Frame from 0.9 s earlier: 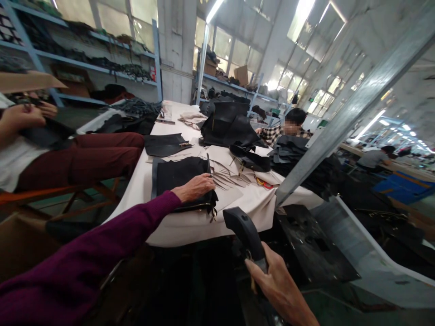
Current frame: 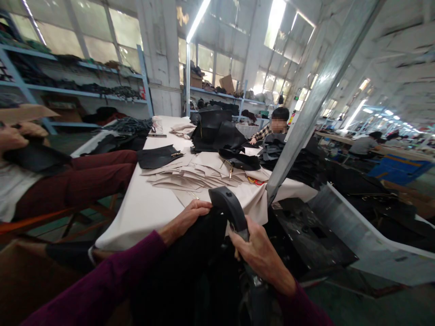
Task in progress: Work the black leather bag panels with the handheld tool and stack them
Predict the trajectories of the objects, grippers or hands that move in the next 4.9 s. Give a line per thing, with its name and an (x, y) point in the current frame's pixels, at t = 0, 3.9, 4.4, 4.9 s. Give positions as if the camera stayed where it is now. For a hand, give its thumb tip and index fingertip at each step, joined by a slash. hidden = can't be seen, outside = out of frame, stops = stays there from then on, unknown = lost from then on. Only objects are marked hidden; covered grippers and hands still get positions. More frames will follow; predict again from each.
black leather bag panel with gold zipper: (239, 160) (213, 184) (200, 144) (201, 186)
left hand: (211, 210)/(219, 209) (198, 174)/(198, 180) (183, 160)/(187, 158) (184, 204)/(191, 198)

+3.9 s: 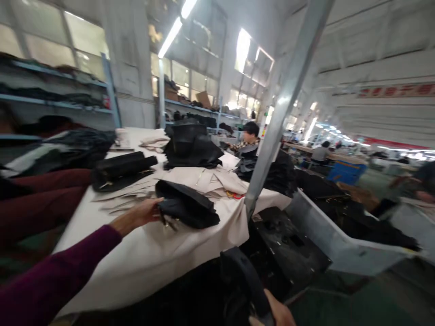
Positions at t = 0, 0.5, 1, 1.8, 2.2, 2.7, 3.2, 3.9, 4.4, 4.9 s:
dark handheld tool with curved nozzle: hidden hidden hidden (207, 239) (215, 222) (199, 242) (154, 256) (141, 245) (149, 238) (203, 240)
black leather bag panel with gold zipper: (187, 204) (160, 162) (167, 210) (163, 208) (161, 213) (157, 213) (152, 219) (145, 231) (142, 252) (135, 243)
left hand: (165, 197)/(164, 204) (142, 185)/(148, 182) (145, 237)/(156, 228) (163, 228)/(159, 231) (160, 233)/(158, 238) (138, 230)/(133, 228) (119, 243)/(124, 232) (118, 246)/(125, 234) (113, 253)/(119, 239) unknown

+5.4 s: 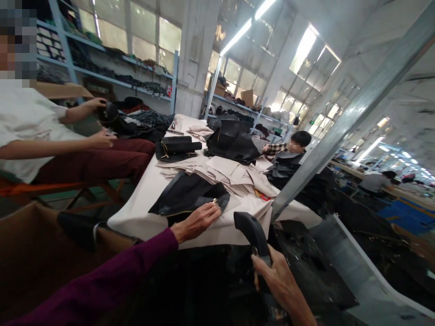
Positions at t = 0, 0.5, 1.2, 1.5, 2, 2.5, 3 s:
dark handheld tool with curved nozzle: (262, 248) (243, 249) (242, 224) (245, 245) (236, 251) (248, 224) (248, 233)
left hand: (214, 220)/(222, 219) (207, 221)/(215, 216) (205, 219)/(211, 211) (199, 215)/(201, 206) (200, 215)/(201, 207) (197, 214)/(201, 211) (194, 228)/(199, 227)
right hand: (253, 255)/(255, 261) (235, 255)/(238, 256) (235, 229)/(237, 232) (237, 252)/(239, 253) (230, 260)/(232, 259) (240, 228)/(243, 231) (241, 237)/(243, 241)

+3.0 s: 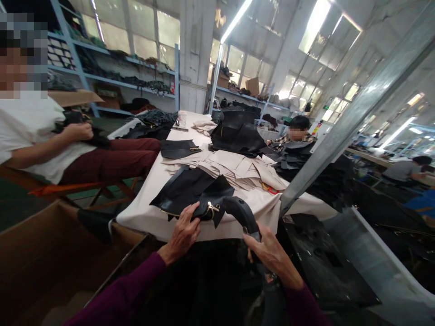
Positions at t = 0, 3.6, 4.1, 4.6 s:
dark handheld tool with curved nozzle: (251, 228) hidden hidden (235, 244)
left hand: (198, 223)/(202, 221) (201, 199)/(203, 199) (198, 199)/(199, 200) (183, 201)/(184, 203)

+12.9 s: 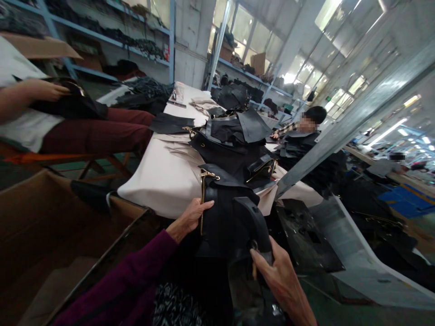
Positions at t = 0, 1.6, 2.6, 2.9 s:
dark handheld tool with curved nozzle: (263, 243) (260, 252) (225, 278) (222, 266)
black leather bag panel with gold zipper: (226, 216) (201, 264) (190, 278) (199, 275)
left hand: (216, 204)/(215, 207) (203, 234)/(207, 232) (194, 218)/(193, 229) (191, 218)/(192, 230)
right hand: (252, 246)/(252, 248) (250, 259)/(250, 259) (221, 293)/(220, 290) (217, 276)/(219, 276)

